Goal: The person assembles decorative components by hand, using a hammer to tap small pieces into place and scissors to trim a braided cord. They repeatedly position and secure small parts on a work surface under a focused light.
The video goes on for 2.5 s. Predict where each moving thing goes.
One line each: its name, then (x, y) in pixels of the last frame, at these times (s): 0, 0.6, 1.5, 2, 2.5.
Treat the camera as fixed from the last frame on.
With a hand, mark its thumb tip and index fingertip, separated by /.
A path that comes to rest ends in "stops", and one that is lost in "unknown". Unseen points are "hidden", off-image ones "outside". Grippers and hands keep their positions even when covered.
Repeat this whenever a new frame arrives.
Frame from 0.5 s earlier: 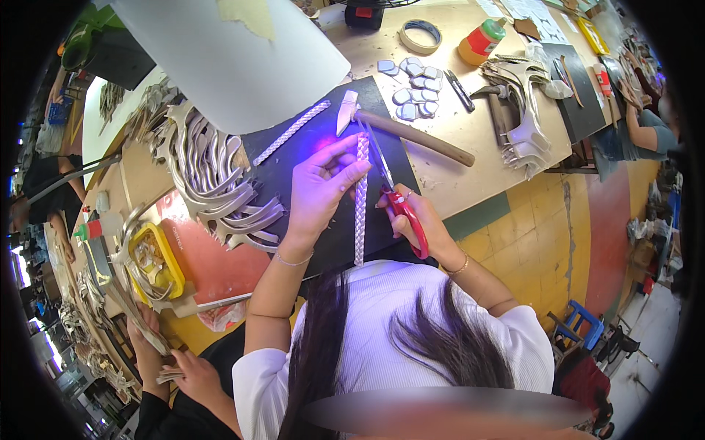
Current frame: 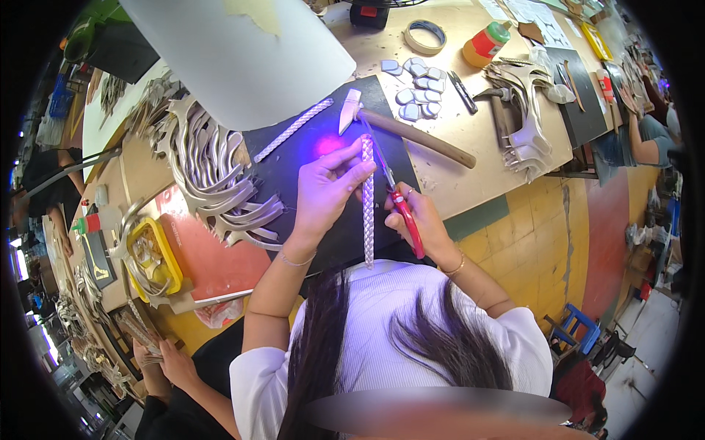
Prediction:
red-handled scissors: (398, 199) (412, 186) stops
left hand: (370, 165)/(365, 140) (382, 157)/(376, 132) (372, 150)/(368, 122) (373, 150)/(370, 124) (377, 151)/(376, 128)
right hand: (377, 220)/(391, 208) (410, 184)/(406, 204) (418, 191)/(408, 197) stops

